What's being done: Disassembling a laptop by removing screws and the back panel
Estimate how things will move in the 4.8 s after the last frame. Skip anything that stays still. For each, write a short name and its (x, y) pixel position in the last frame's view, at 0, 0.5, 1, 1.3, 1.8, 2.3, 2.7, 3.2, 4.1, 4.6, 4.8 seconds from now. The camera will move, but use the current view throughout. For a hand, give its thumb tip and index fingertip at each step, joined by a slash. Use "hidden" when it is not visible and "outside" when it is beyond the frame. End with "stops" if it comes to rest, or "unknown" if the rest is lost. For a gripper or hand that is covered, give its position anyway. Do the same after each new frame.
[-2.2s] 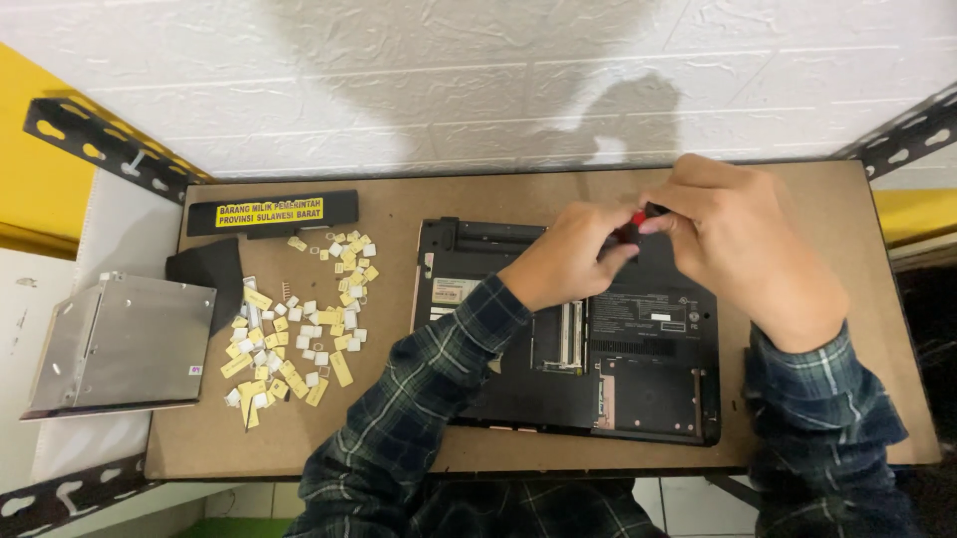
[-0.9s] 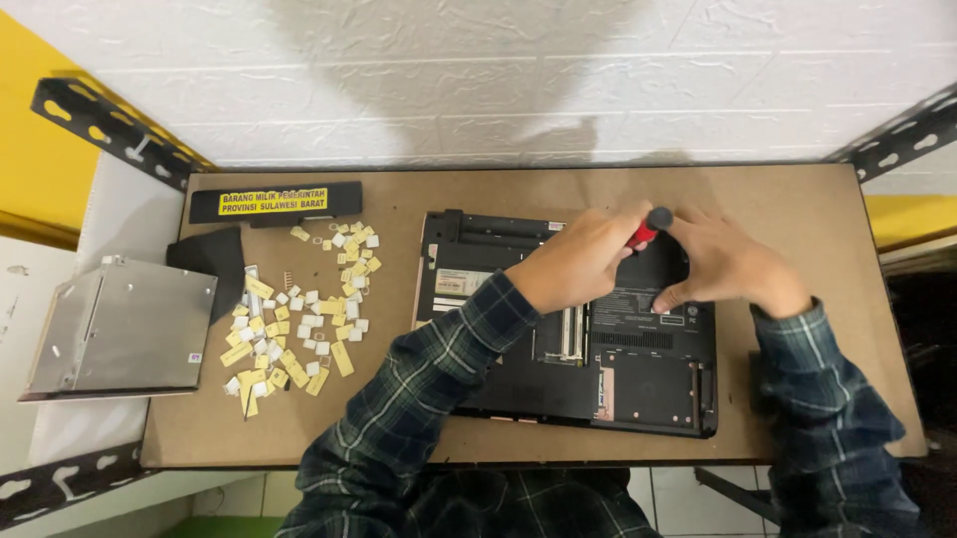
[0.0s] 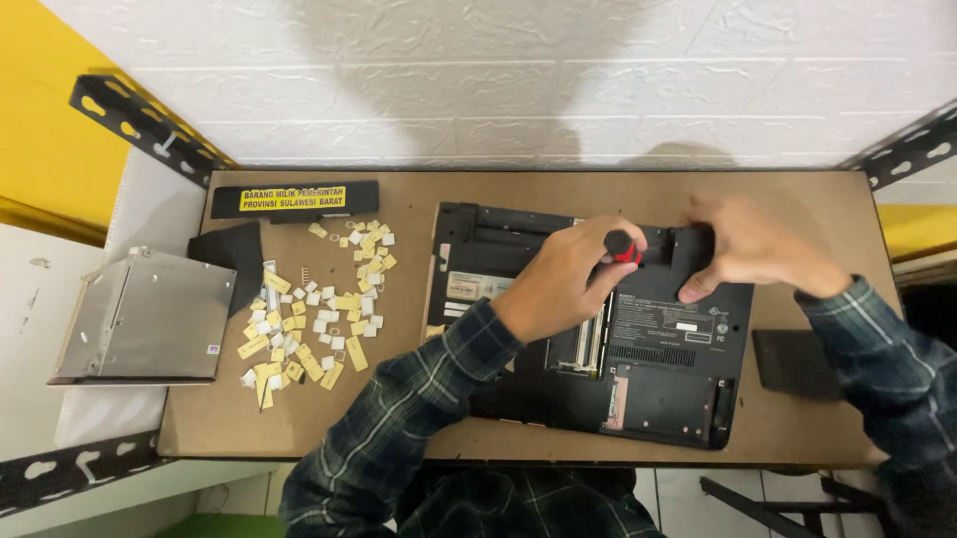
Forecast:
red and black screwdriver: (625, 253) (580, 281) (594, 295) (593, 296) (612, 320) (599, 319) (636, 347) (590, 384) (362, 264) (367, 272) (360, 278)
left hand: (633, 261)/(639, 255) (607, 287)/(604, 274) (623, 297)/(620, 282) (624, 297)/(618, 282) (634, 310)/(633, 299) (626, 310)/(623, 301) (645, 328)/(649, 315) (645, 364)/(633, 354) (416, 255)/(410, 226) (419, 260)/(413, 227) (416, 269)/(412, 227)
right hand: (682, 299)/(681, 226) (705, 303)/(710, 215) (699, 310)/(711, 220) (703, 306)/(710, 221) (701, 307)/(711, 221) (704, 306)/(711, 221) (701, 307)/(710, 220) (706, 310)/(720, 218) (726, 308)/(778, 225) (722, 311)/(791, 236) (722, 315)/(793, 242)

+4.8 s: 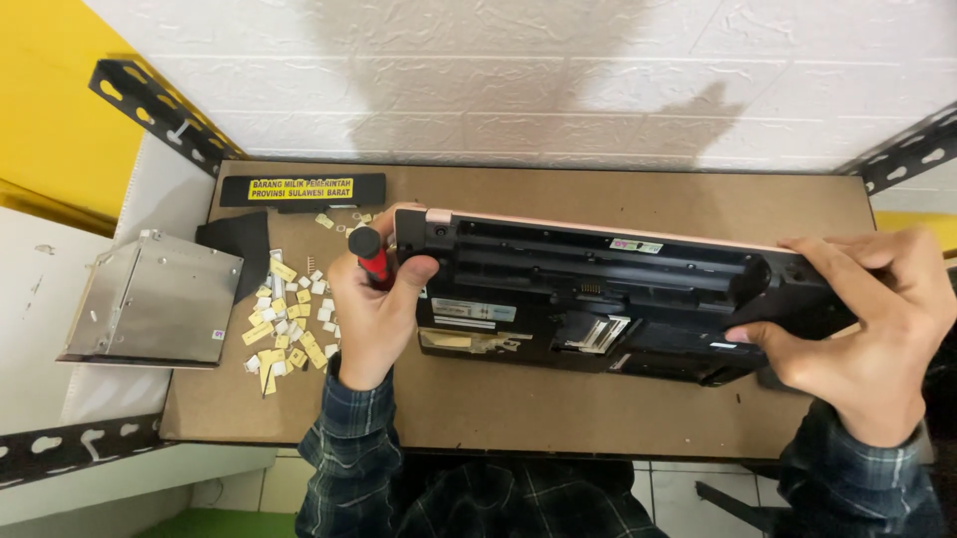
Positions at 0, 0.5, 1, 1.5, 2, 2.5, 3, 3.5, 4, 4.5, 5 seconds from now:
black laptop: (601, 302) (578, 295) (600, 306) (599, 296) (581, 295) (585, 297) (593, 298) (595, 312) (608, 318) (608, 308) (608, 307)
red and black screwdriver: (374, 265) (369, 261) (358, 279) (362, 244) (375, 224) (389, 225) (344, 240) (336, 263) (331, 274) (333, 265) (334, 264)
left hand: (429, 256)/(424, 217) (413, 231)/(395, 275) (434, 233)/(416, 275) (421, 207)/(413, 249) (421, 202)/(379, 255) (419, 202)/(385, 257) (390, 212)/(382, 263) (398, 249)/(423, 225) (402, 262)/(437, 247) (398, 249)/(438, 226) (401, 248)/(436, 224)
right hand: (724, 310)/(795, 240) (746, 252)/(737, 239) (796, 257)/(778, 247) (791, 267)/(795, 235) (750, 257)/(738, 230) (743, 262)/(728, 241) (771, 279)/(753, 256) (777, 272)/(758, 268) (796, 279)/(772, 274) (810, 294)/(808, 257) (807, 294)/(808, 259)

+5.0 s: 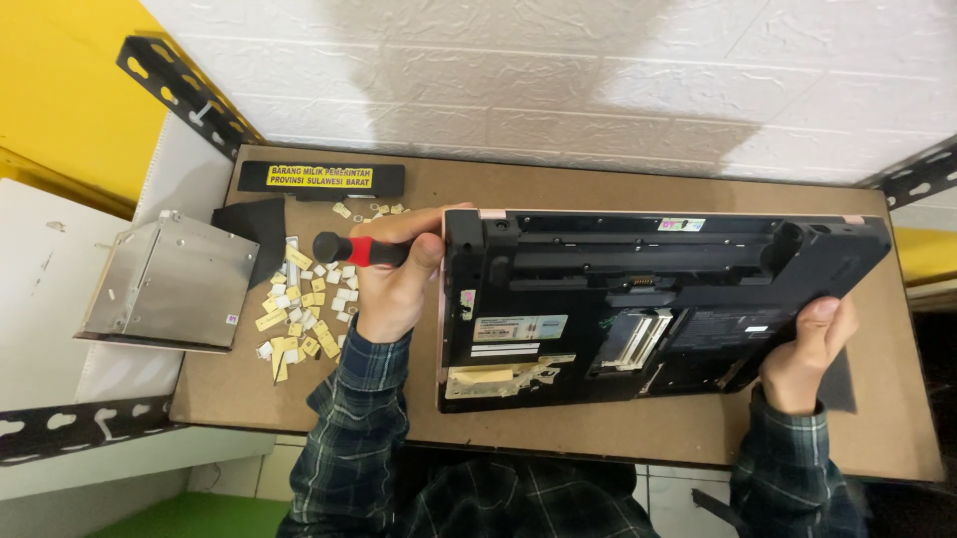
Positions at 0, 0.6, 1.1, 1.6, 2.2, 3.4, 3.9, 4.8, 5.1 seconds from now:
black laptop: (634, 308) (634, 302) (634, 300) (631, 297) (590, 320) stops
red and black screwdriver: (365, 251) (366, 243) (365, 238) (370, 232) (467, 215) (668, 284) (716, 222) (696, 232) (690, 233)
left hand: (435, 238)/(466, 217) (428, 232)/(457, 204) (425, 224)/(452, 199) (424, 217)/(452, 193) (502, 228)/(458, 250) (629, 312)/(644, 260) (377, 253)/(383, 245) (452, 230)/(474, 218) (543, 232)/(554, 232)
right hand: (832, 305)/(832, 270) (828, 305)/(801, 318) (825, 303)/(809, 269) (822, 308)/(804, 277) (713, 291)/(729, 283) (673, 242)/(641, 238) (775, 203)/(754, 203) (763, 214)/(736, 212) (759, 217)/(731, 212)

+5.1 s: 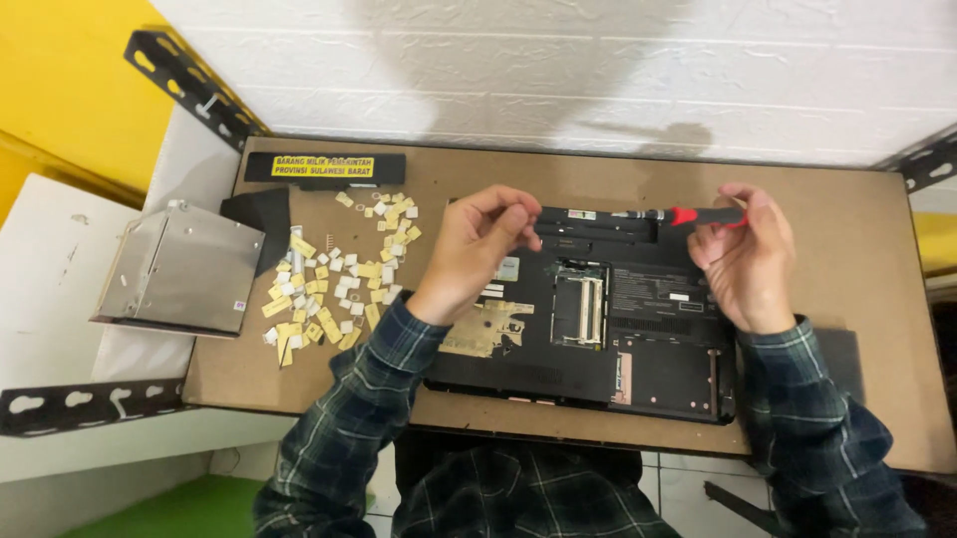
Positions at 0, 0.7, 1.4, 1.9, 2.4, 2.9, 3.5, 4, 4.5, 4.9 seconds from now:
red and black screwdriver: (683, 215) (669, 237) (664, 242) stops
left hand: (528, 213)/(539, 214) (572, 224)/(565, 211) (572, 226)/(558, 218) (565, 224)/(548, 217) (563, 226)/(549, 219) (563, 226)/(549, 221) (563, 227)/(549, 220) (563, 227)/(549, 221) (567, 230)/(548, 222) (567, 232)/(547, 212)
right hand: (753, 197)/(725, 193) (762, 228)/(734, 224) (754, 240)/(732, 233) (748, 241)/(723, 239) stops

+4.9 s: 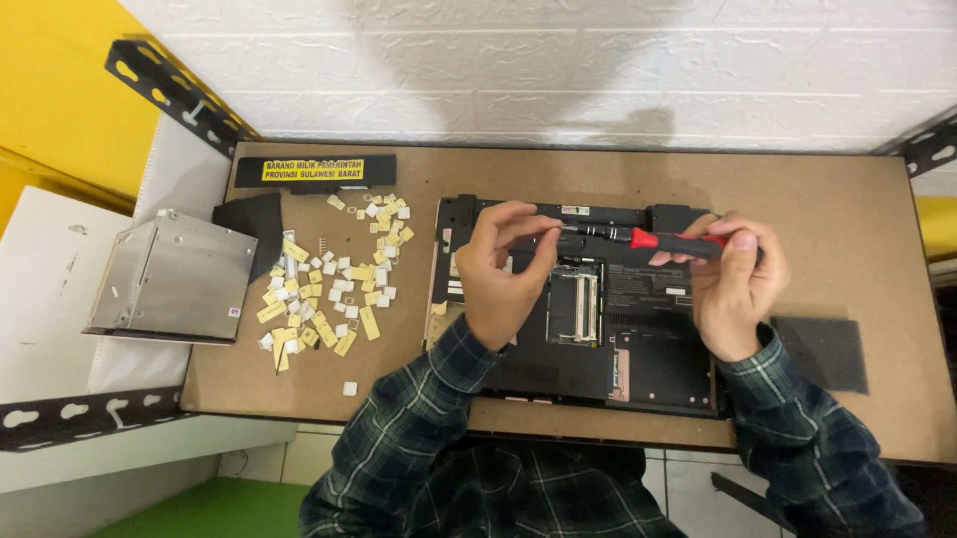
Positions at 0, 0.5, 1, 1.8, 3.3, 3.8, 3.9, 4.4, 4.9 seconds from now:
red and black screwdriver: (650, 239) (652, 243) (654, 242) (637, 170) (557, 149) (559, 149) (561, 151) (575, 159) (587, 171)
left hand: (555, 231)/(533, 212) (553, 245)/(547, 202) (557, 253)/(545, 202) (638, 191)/(642, 173) (583, 158)/(569, 145) (584, 160)/(570, 148) (586, 161)/(573, 147) (598, 176)/(581, 156) (598, 191)/(591, 175)
right hand: (743, 235)/(713, 234) (737, 227)/(706, 229) (745, 225)/(713, 225) (644, 173)/(655, 101) (649, 190)/(646, 172) (651, 190)/(641, 173) (650, 190)/(641, 174) (651, 190)/(644, 179) (603, 158)/(581, 115)

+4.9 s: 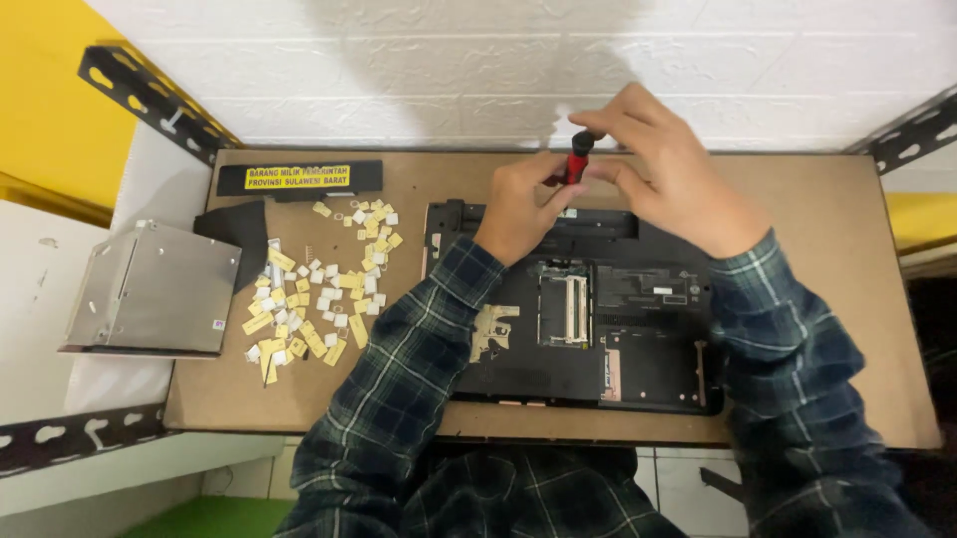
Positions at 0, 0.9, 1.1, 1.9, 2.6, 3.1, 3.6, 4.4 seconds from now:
right hand: (591, 156)/(568, 114) (577, 169)/(566, 143) (580, 164)/(570, 146) (571, 160)/(579, 151) (569, 172)/(558, 153) (573, 172)/(565, 153) (579, 156)/(565, 149) (580, 173)/(564, 125)

